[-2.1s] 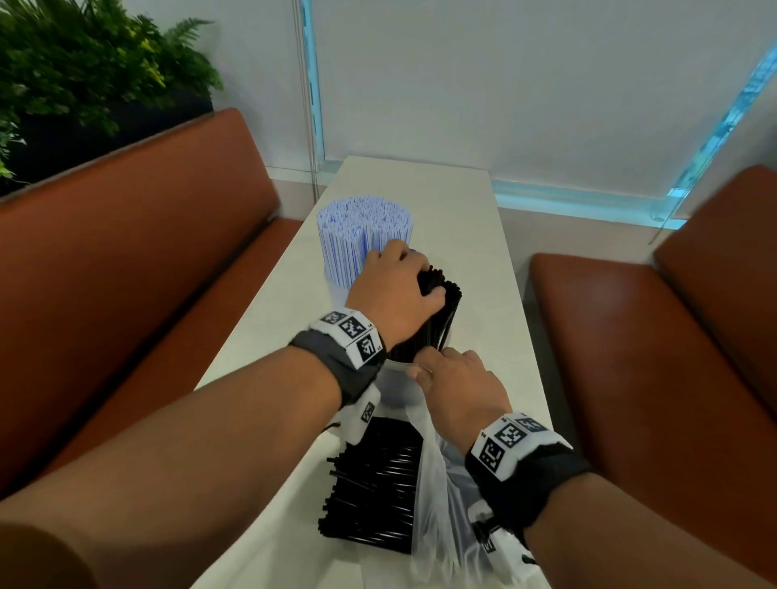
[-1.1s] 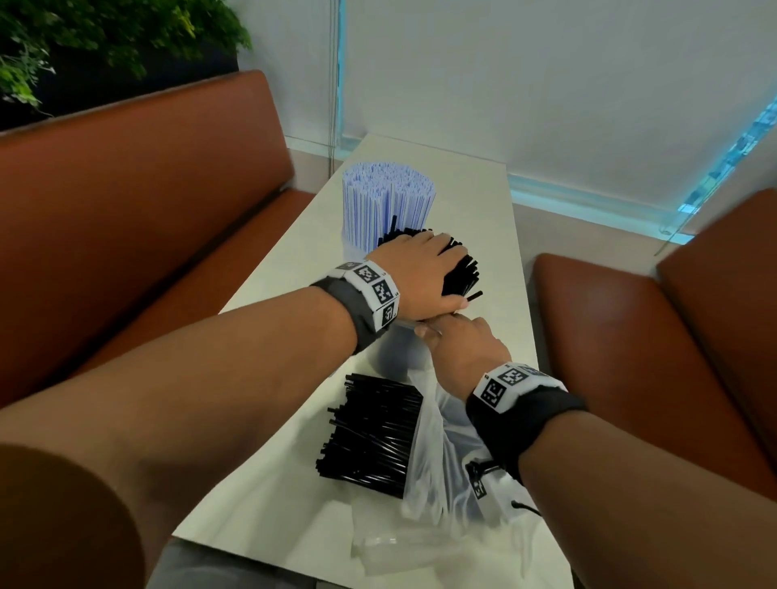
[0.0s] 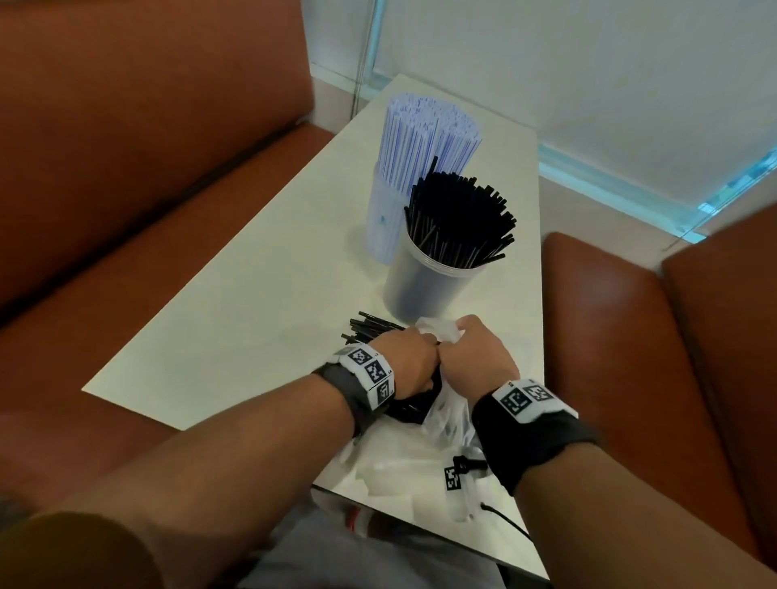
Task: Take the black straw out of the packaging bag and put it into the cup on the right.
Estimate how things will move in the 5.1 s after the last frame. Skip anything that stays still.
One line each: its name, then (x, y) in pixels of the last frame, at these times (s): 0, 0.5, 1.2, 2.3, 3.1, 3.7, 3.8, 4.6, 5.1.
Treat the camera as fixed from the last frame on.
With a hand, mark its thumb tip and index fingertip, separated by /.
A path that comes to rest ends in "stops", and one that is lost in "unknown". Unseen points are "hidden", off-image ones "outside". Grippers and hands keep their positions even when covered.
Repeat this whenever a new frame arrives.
bunch of black straws: (395, 340) (373, 327) (371, 310) (419, 215) (428, 153) (439, 212) (438, 212) hidden hidden
left hand: (434, 377)/(430, 357) (386, 338)/(393, 328) (399, 323)/(406, 305) (448, 202)/(446, 205) (449, 115)/(443, 118) (469, 216)/(457, 210) (479, 214)/(449, 176) (493, 234)/(483, 181) (436, 228)/(429, 211)
right hand: (448, 343)/(453, 328) (468, 335)/(457, 321) (472, 284)/(448, 280) (412, 295)/(416, 269) (452, 274)/(457, 278) (449, 269)/(449, 278) (450, 269)/(450, 279) (451, 275)/(443, 270) (464, 278)/(461, 278)

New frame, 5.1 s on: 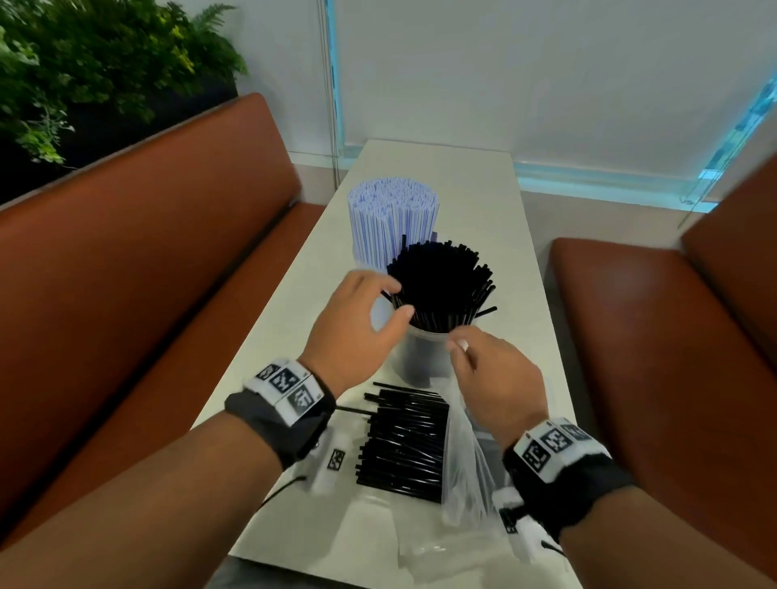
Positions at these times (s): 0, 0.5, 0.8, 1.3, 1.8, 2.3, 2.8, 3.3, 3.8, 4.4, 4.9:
bunch of black straws: hidden (415, 407) (418, 414) (348, 392) (369, 380) (400, 334) (391, 303) (403, 316) (399, 256) (426, 280) hidden
left hand: (407, 310)/(400, 291) (447, 451)/(448, 404) (445, 434)/(445, 413) (373, 404)/(380, 390) (391, 394)/(395, 374) (428, 335)/(426, 323) (411, 281)/(402, 281) (424, 290)/(416, 277) (414, 211)/(412, 222) (450, 274)/(437, 283) (470, 274)/(459, 240)
right hand: (451, 342)/(450, 340) (457, 395)/(461, 383) (457, 394)/(463, 383) (475, 386)/(463, 376) (451, 343)/(424, 356) (504, 331)/(463, 342) (483, 333)/(428, 345) (412, 375)/(419, 384) (450, 339)/(449, 334) (448, 337)/(449, 337) (451, 345)/(449, 335)

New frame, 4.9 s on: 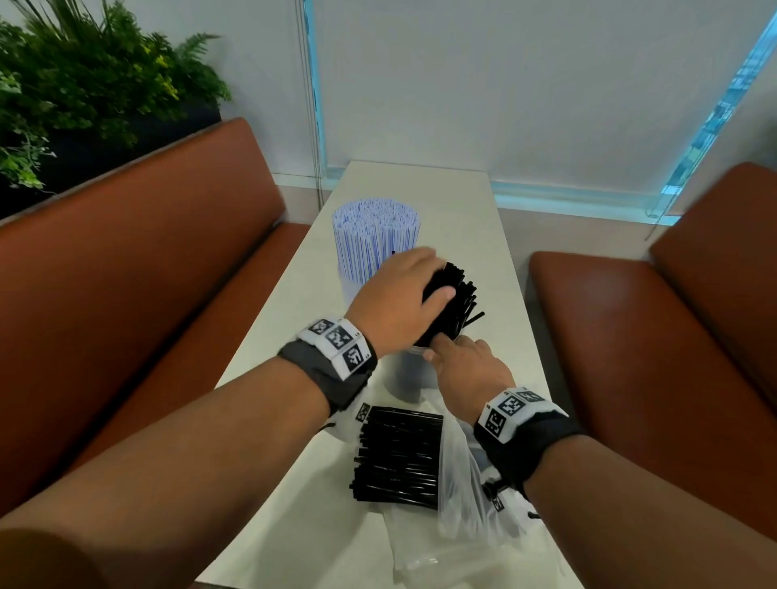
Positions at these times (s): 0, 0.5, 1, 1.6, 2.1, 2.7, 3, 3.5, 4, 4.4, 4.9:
bunch of black straws: hidden hidden hidden (410, 422) (401, 423) (342, 402) (365, 402) (367, 331) (371, 328) (379, 332) (387, 281)
left hand: (451, 289)/(440, 258) (454, 303)/(432, 266) (417, 326)/(412, 305) (439, 458)/(442, 414) (425, 432)/(426, 416) (343, 408)/(359, 390) (390, 409)/(392, 391) (397, 299)/(388, 307) (399, 303)/(388, 303) (396, 312)/(392, 304) (403, 246)/(396, 245)
right hand: (437, 359)/(434, 349) (447, 374)/(430, 349) (436, 355)/(432, 343) (451, 397)/(454, 394) (460, 395)/(457, 393) (449, 347)/(436, 372) (433, 351)/(408, 366) (463, 345)/(425, 363) (390, 379)/(378, 360) (390, 397)/(406, 403) (436, 351)/(441, 352)

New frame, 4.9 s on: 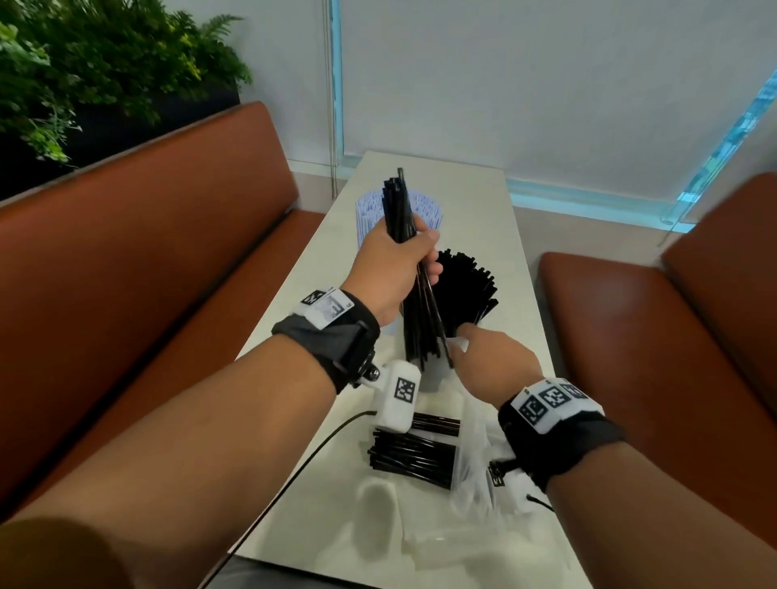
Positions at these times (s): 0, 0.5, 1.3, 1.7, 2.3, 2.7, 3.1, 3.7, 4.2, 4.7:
bunch of black straws: (412, 270) (414, 248) hidden hidden hidden hidden hidden hidden hidden hidden
bunch of black straws: hidden hidden hidden hidden hidden hidden (427, 428) (402, 414) (363, 393) (408, 375)
left hand: (430, 236)/(423, 235) (424, 219)/(417, 220) (466, 305)/(454, 259) (459, 311)/(467, 275) (471, 321)/(459, 273) (408, 352)/(405, 351) (456, 466)/(453, 422) (413, 421)/(413, 412) (362, 400)/(364, 387) (441, 379)/(443, 364)
right hand: (453, 342)/(457, 343) (445, 339)/(454, 351) (452, 350)/(446, 337) (455, 357)/(444, 333) (459, 360)/(449, 339) (446, 357)/(468, 363) (466, 402)/(468, 385) (470, 395)/(467, 384) (474, 346)/(459, 355) (492, 335)/(455, 351)

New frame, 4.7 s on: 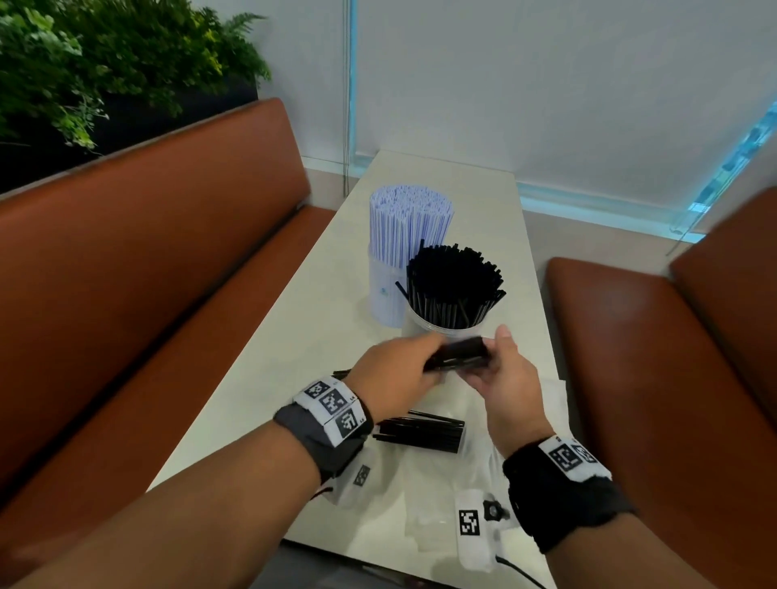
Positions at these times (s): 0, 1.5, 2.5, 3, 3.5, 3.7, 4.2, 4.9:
clear plastic packaging bag: (466, 470) (466, 470) (466, 470) (466, 470) (466, 470) (466, 470) (483, 473) (437, 456)
bunch of black straws: (415, 362) (419, 238) hidden hidden hidden hidden hidden hidden
bunch of black straws: (422, 432) (422, 432) (422, 432) (422, 432) (422, 432) (422, 432) (435, 432) (376, 396)
left hand: (447, 367)/(449, 353) (430, 193)/(425, 200) (474, 268)/(468, 234) (482, 308)/(486, 271) (475, 308)/(469, 266) (439, 353)/(433, 354) (470, 454)/(461, 428) (407, 412)/(393, 399)
right hand: (499, 327)/(462, 341) (452, 332)/(454, 344) (453, 347)/(452, 332) (461, 357)/(460, 326) (459, 342)/(457, 325) (460, 360)/(483, 357) (484, 394)/(483, 380) (483, 404)/(477, 386)

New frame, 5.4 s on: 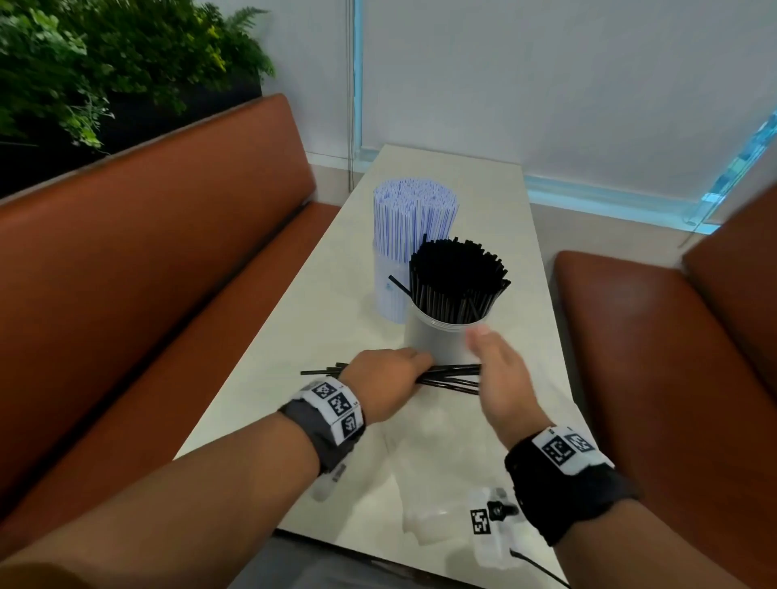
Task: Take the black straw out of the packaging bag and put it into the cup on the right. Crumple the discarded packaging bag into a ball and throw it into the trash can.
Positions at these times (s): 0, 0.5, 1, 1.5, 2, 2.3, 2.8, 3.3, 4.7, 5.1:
clear plastic packaging bag: (459, 455) (459, 455) (459, 455) (459, 455) (459, 455) (459, 455) (459, 455) (459, 455) (489, 447) (491, 431)
bunch of black straws: (401, 375) (423, 288) (430, 285) (417, 232) (440, 277) hidden hidden hidden hidden hidden
left hand: (423, 376)/(432, 362) (443, 241)/(429, 258) (457, 252)/(456, 259) (430, 176)/(426, 203) (465, 271)/(447, 275) (475, 250)/(466, 217) (470, 299)/(463, 254) (483, 288)/(435, 235) (490, 388)/(456, 424) (439, 389)/(450, 395)
right hand: (477, 331)/(457, 343) (511, 326)/(465, 341) (436, 341)/(441, 355) (461, 329)/(464, 335) (462, 331)/(464, 333) (461, 329)/(463, 332) (468, 340)/(460, 327) (463, 332)/(464, 331) (516, 386)/(538, 406) (542, 395)/(545, 403)

